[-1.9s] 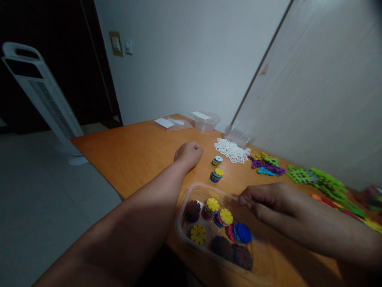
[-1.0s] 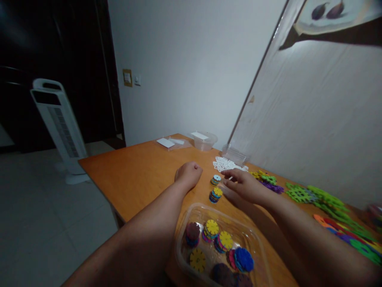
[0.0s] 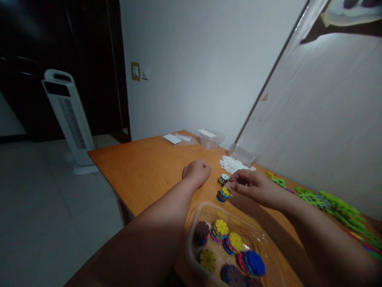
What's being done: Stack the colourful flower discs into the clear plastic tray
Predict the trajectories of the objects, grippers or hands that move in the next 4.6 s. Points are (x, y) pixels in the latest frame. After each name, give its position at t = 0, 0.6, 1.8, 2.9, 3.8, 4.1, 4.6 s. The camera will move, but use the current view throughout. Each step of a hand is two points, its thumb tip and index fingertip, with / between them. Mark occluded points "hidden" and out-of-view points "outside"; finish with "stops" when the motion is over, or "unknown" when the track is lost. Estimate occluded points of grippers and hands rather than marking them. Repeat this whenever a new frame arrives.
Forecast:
clear plastic tray: (233, 250) (232, 250) (223, 236) stops
yellow flower disc: (226, 191) (226, 191) (227, 190) (228, 224) (227, 227) stops
dark blue flower disc: hidden hidden hidden (226, 192) (225, 192) (231, 189) (218, 211)
left hand: (207, 169)/(207, 172) (207, 169)/(208, 172) (204, 159)/(202, 161) stops
right hand: (232, 187)/(231, 187) (234, 214)/(242, 218) (231, 195)/(227, 190) (242, 233)/(244, 232) (229, 197)/(224, 193) (234, 197)/(227, 188) (228, 210)/(220, 198)

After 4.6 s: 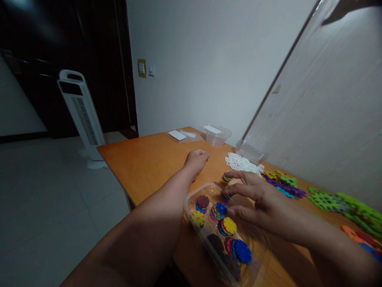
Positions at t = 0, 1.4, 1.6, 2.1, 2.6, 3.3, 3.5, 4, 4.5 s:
light blue flower disc: hidden (228, 191) (228, 191) (228, 191) (228, 191) (229, 189) (229, 189) (229, 195) (223, 207)
right hand: (232, 207)/(223, 195) (230, 212)/(220, 201) (234, 201)/(226, 194) (220, 214)/(212, 185) (224, 207)/(216, 179) (233, 195)/(229, 193) (233, 196)/(228, 193) (235, 201)/(226, 191) (236, 193)/(229, 188)

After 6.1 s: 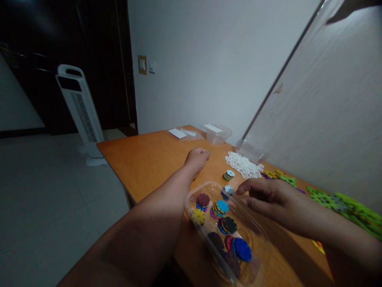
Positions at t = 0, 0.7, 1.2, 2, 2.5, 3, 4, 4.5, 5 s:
white flower disc: (229, 189) (229, 189) (211, 207) (199, 214) stops
left hand: (210, 155)/(208, 158) (210, 155)/(208, 158) (210, 155)/(208, 158) (209, 155)/(208, 158) (210, 155)/(208, 158) (210, 156)/(209, 158) (209, 155)/(208, 157) (192, 161)/(186, 158) (191, 151)/(188, 153)

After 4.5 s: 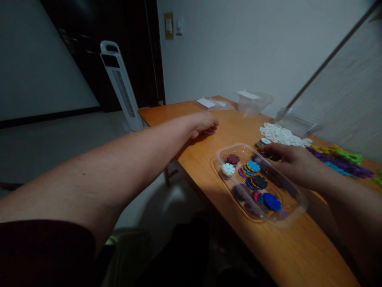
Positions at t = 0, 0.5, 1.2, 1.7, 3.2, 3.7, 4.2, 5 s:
brown flower disc: (258, 158) (258, 158) (258, 155) (259, 153) (241, 190) (241, 190) (241, 190) hidden
light blue flower disc: hidden hidden hidden hidden (259, 152) (259, 156) (271, 152) (241, 192)
left hand: (221, 125)/(216, 122) (220, 116)/(218, 117) (235, 119)/(234, 121) (236, 121)/(235, 124) stops

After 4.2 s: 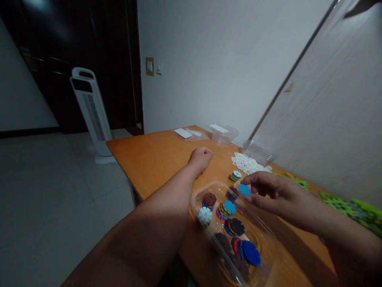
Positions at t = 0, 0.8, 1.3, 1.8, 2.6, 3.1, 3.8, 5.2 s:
light blue flower disc: (245, 189) (223, 241) (223, 241) (223, 241) hidden hidden hidden hidden
brown flower disc: (233, 192) (233, 192) (235, 189) (238, 189) (223, 241) (223, 241) (223, 241) hidden
yellow flower disc: hidden hidden hidden hidden (234, 193) (234, 193) (234, 192) (225, 244)
right hand: (247, 197)/(243, 191) (247, 211)/(243, 211) (240, 197)/(233, 193) (242, 195)/(236, 190) (249, 244)/(237, 252) (244, 242)/(242, 258) (235, 199)/(229, 192) (241, 198)/(234, 195)

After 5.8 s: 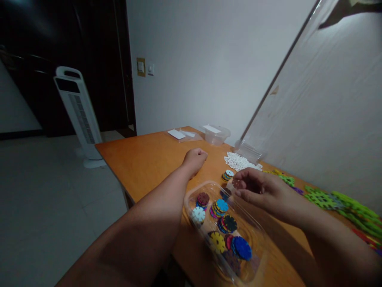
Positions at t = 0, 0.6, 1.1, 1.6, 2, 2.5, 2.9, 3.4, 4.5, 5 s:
brown flower disc: (238, 184) (208, 227) (208, 227) (208, 223) hidden hidden hidden hidden (209, 219) (214, 212)
right hand: (238, 195)/(235, 189) (237, 201)/(234, 203) (229, 215)/(227, 221) (220, 218)/(214, 222) (218, 219)/(217, 221) (218, 220)/(218, 222) (218, 224)/(216, 223) (220, 224)/(217, 224) (217, 223)/(213, 215) (228, 210)/(235, 220)

